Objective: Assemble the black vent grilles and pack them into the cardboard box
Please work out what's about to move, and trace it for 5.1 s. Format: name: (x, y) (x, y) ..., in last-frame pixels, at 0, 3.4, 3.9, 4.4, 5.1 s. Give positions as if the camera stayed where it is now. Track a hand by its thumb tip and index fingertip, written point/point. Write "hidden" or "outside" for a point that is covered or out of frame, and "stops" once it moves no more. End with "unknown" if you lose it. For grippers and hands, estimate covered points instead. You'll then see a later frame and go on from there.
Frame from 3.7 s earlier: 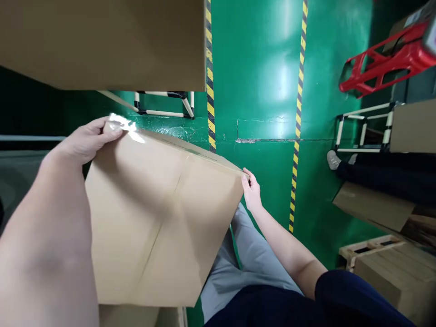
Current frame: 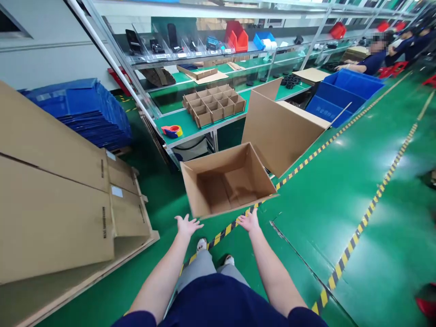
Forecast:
red tape dispenser with yellow tape roll: (172, 132) (347, 109) (318, 98) (283, 90) (246, 99)
left hand: (178, 213)/(191, 213) (357, 107)/(352, 110) (327, 96)/(323, 99) (289, 89)/(288, 89) (246, 92)/(244, 97)
right hand: (253, 205)/(247, 210) (381, 110)/(378, 114) unknown

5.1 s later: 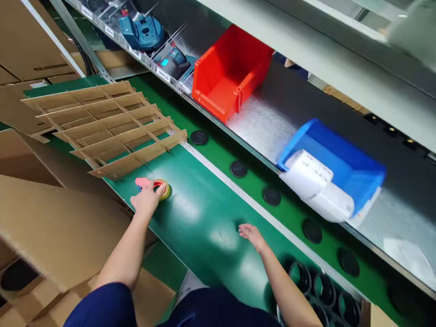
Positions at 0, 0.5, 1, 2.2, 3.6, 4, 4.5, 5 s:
round black vent grille: (199, 138) (199, 138) (232, 169) (237, 240) stops
round black vent grille: (238, 169) (238, 169) (253, 211) (255, 254) stops
round black vent grille: (272, 195) (272, 195) (272, 195) (269, 187) outside outside (299, 296) (294, 258)
black plastic ring collar: hidden hidden hidden (290, 297) hidden hidden hidden (273, 290)
left hand: (165, 185)/(158, 185) (209, 144)/(202, 132) (233, 178)/(232, 163) (276, 191)/(273, 191) outside (319, 322)/outside (311, 307)/(307, 304) (272, 316)/(271, 299)
right hand: (239, 224)/(240, 227) (239, 171)/(242, 173) (258, 214)/(261, 221) (301, 309)/(286, 303) outside outside (293, 315)/(309, 281) (290, 258)/(302, 247)

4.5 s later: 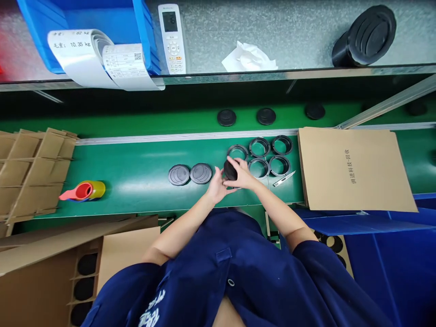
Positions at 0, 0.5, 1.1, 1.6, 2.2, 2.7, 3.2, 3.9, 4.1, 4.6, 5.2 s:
round black vent grille: (230, 171) (226, 152) stops
round black vent grille: (227, 117) (227, 117) (217, 114) (198, 161) (238, 177) (236, 183) (257, 145) (252, 142) stops
round black vent grille: (266, 116) (266, 116) (266, 116) (266, 116) (266, 116) (266, 116) (266, 116) (252, 113) (236, 116) (229, 166) (245, 185)
left hand: (225, 169)/(234, 170) (222, 194)/(223, 187) (196, 179)/(197, 177) (184, 151)/(198, 146) (224, 162)/(241, 163) (230, 168)/(240, 172) (210, 173)/(216, 173) (195, 171)/(198, 167) (204, 158)/(208, 156) (207, 154)/(228, 154) (221, 167)/(245, 171)
right hand: (224, 183)/(229, 156) (218, 154)/(225, 139) (219, 116)/(224, 118) (208, 163)/(208, 158) (260, 166)/(238, 170) (233, 200)/(233, 174) (248, 151)/(259, 135) (257, 110)/(261, 111) (239, 119)/(247, 123) (236, 165)/(229, 161) (268, 177)/(244, 174)

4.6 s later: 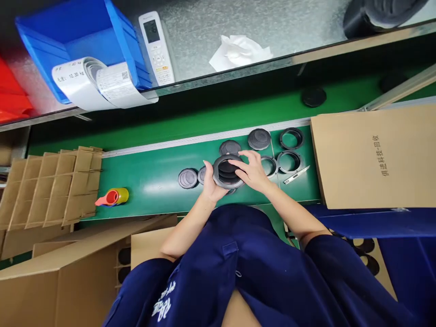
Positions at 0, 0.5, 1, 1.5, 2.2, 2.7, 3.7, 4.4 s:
round black vent grille: (229, 171) (245, 190) (245, 198) (260, 169) stops
round black vent grille: (313, 97) (313, 97) (313, 97) (313, 97) (313, 97) (293, 95) (229, 181) (238, 178)
left hand: (207, 160)/(229, 158) (221, 172)/(247, 174) (233, 179)/(251, 182) (221, 187)/(231, 188) (208, 190)/(211, 186) unknown
right hand: (237, 170)/(230, 164) (269, 181)/(246, 178) (241, 217)/(239, 189) (252, 176)/(261, 156) (289, 114)/(290, 113) (287, 95)/(283, 97) (241, 173)/(227, 171) (254, 179)/(239, 170)

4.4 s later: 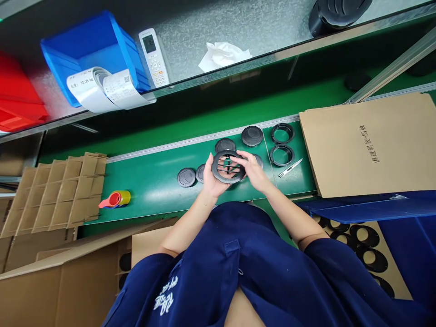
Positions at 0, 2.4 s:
round black vent grille: (257, 162) outside
round black vent grille: (228, 166) (162, 214)
black plastic ring collar: (257, 164) (115, 303)
black plastic ring collar: (281, 155) (155, 210)
left hand: (212, 155)/(229, 156) (117, 300)/outside
right hand: (243, 166)/(230, 160) (167, 214)/(150, 192)

